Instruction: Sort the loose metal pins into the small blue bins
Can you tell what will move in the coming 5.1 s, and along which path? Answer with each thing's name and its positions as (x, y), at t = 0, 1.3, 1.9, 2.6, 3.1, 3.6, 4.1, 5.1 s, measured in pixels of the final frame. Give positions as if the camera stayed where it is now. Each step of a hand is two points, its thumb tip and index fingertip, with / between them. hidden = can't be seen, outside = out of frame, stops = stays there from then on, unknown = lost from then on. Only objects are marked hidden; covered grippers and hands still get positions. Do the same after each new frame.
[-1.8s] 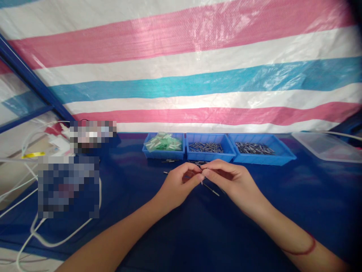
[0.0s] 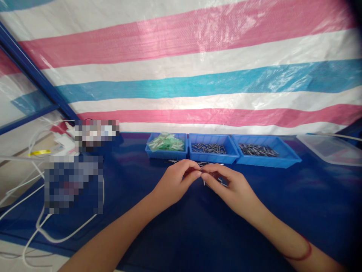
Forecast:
thin metal pin: hidden hidden hidden hidden hidden (198, 177) (203, 172) (205, 169)
left hand: (200, 173)/(200, 174) (204, 175)/(200, 173) (180, 178)/(183, 174) (181, 184)/(182, 174) (188, 185)/(189, 177) (197, 185)/(196, 176) (204, 176)/(203, 173) (201, 172)/(202, 170)
right hand: (204, 176)/(199, 171) (208, 175)/(207, 180) (264, 145)/(265, 149) (226, 162)/(225, 163) (209, 178)/(204, 173) (208, 177)/(204, 179) (203, 176)/(201, 180) (209, 172)/(209, 171)

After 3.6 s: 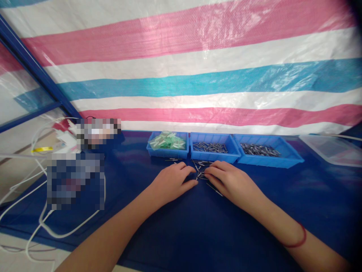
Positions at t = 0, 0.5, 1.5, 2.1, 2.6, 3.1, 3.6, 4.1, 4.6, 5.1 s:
thin metal pin: (199, 175) (204, 170) (207, 167) (264, 138) hidden hidden hidden hidden hidden hidden
thin metal pin: hidden hidden hidden hidden hidden (199, 172) (204, 170) (202, 169) (257, 135) hidden
left hand: (198, 183)/(197, 175) (206, 174)/(204, 172) (202, 170)/(203, 168) (201, 179)/(201, 179) (201, 181)/(204, 175) (197, 174)/(200, 172) (206, 175)/(204, 168) (203, 172)/(201, 169) (208, 186)/(208, 176) (201, 178)/(200, 180)
right hand: (209, 176)/(205, 177) (204, 175)/(202, 178) (210, 171)/(211, 170) (267, 139)/(269, 135) (254, 144)/(253, 139) (234, 154)/(229, 151) (208, 171)/(205, 173) (207, 173)/(203, 173) (265, 140)/(261, 144) (265, 141)/(263, 143)

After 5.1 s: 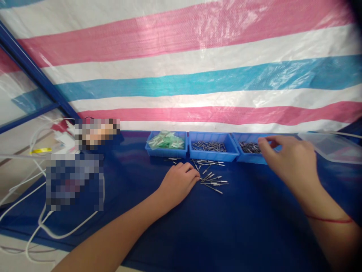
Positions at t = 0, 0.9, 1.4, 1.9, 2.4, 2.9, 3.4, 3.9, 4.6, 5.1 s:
thin metal pin: (201, 179) (206, 170) (200, 171) (251, 135) hidden hidden hidden hidden hidden hidden
thin metal pin: hidden hidden hidden hidden (208, 179) (205, 169) (202, 170) (202, 169) (234, 147) hidden
left hand: (199, 178)/(198, 179) (206, 174)/(210, 175) (207, 175)/(203, 173) (216, 198)/(221, 183) (211, 192)/(211, 193) (201, 170)/(203, 171) (202, 170)/(199, 167) (199, 167)/(201, 166) (209, 186)/(213, 175) (207, 184)/(205, 185)
right hand: (263, 139)/(261, 142) (208, 171)/(206, 171) (210, 172)/(206, 170) (257, 142)/(257, 145) (279, 141)/(286, 143) (213, 171)/(208, 168) (205, 174)/(201, 181) (203, 175)/(201, 175) (242, 148)/(241, 146) (266, 142)/(271, 129)

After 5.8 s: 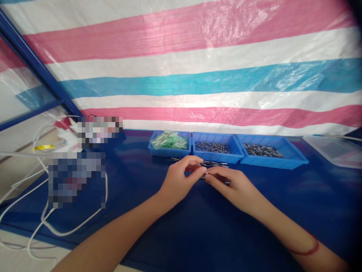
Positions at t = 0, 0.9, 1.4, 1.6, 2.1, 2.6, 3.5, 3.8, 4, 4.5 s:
thin metal pin: (205, 172) (210, 167) (256, 141) hidden hidden hidden hidden hidden hidden hidden
thin metal pin: hidden hidden (205, 177) (205, 177) (203, 176) (204, 169) (206, 169) (207, 170) (206, 169) (210, 168)
left hand: (204, 170)/(203, 164) (202, 168)/(204, 167) (206, 181)/(206, 175) (204, 179)/(204, 178) (202, 176)/(200, 176) (203, 171)/(205, 172) (205, 168)/(205, 168) stops
right hand: (206, 177)/(202, 181) (213, 171)/(214, 171) (261, 142)/(259, 143) (267, 141)/(264, 142) (239, 152)/(236, 150) (211, 173)/(208, 168) (205, 175)/(201, 178) (204, 175)/(200, 178) (204, 176)/(200, 178) (212, 172)/(212, 170)

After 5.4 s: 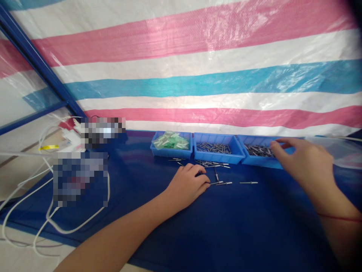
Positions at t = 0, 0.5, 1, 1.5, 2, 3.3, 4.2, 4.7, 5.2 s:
thin metal pin: hidden (202, 170) (204, 172) (207, 171) (209, 171) (258, 134) hidden hidden hidden
thin metal pin: hidden hidden hidden hidden hidden hidden (215, 180) (207, 169) (209, 167)
left hand: (210, 185)/(209, 184) (207, 187)/(201, 181) (205, 184)/(201, 183) (206, 176)/(210, 177) (215, 178)/(214, 175) (215, 189)/(221, 182) (208, 182)/(214, 177) (204, 170)/(206, 160) (205, 166)/(204, 166)
right hand: (273, 144)/(277, 142) (238, 156)/(237, 154) (222, 167)/(221, 166) (210, 174)/(209, 171) (211, 173)/(211, 175) (267, 142)/(263, 147) (225, 161)/(223, 164) (213, 172)/(208, 171) (212, 168)/(207, 178)

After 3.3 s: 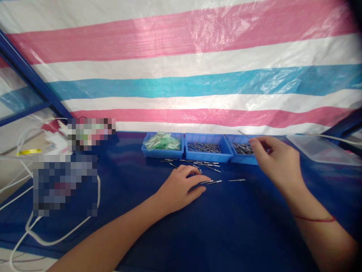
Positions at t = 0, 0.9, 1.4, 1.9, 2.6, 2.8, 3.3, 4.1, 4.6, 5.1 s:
thin metal pin: hidden (206, 179) (197, 170) (198, 168) (202, 167) (206, 167) hidden hidden hidden hidden
thin metal pin: (215, 182) (215, 182) (215, 182) (215, 182) (215, 182) (215, 182) (215, 182) (213, 185) (208, 179) (201, 173)
left hand: (205, 189)/(211, 182) (199, 183)/(205, 177) (194, 171)/(196, 160) (195, 167)/(194, 167) (195, 169)/(197, 167) (203, 177)/(203, 171) (212, 196)/(216, 192) (211, 194)/(210, 192) (204, 183)/(208, 180) (200, 173)/(194, 158)
right hand: (252, 142)/(249, 146) (214, 161)/(213, 164) (203, 172)/(198, 172) (202, 169)/(197, 178) (205, 171)/(205, 169) (214, 166)/(214, 170) (246, 143)/(245, 140) (221, 158)/(219, 160) (210, 175)/(207, 180) (203, 175)/(197, 177)

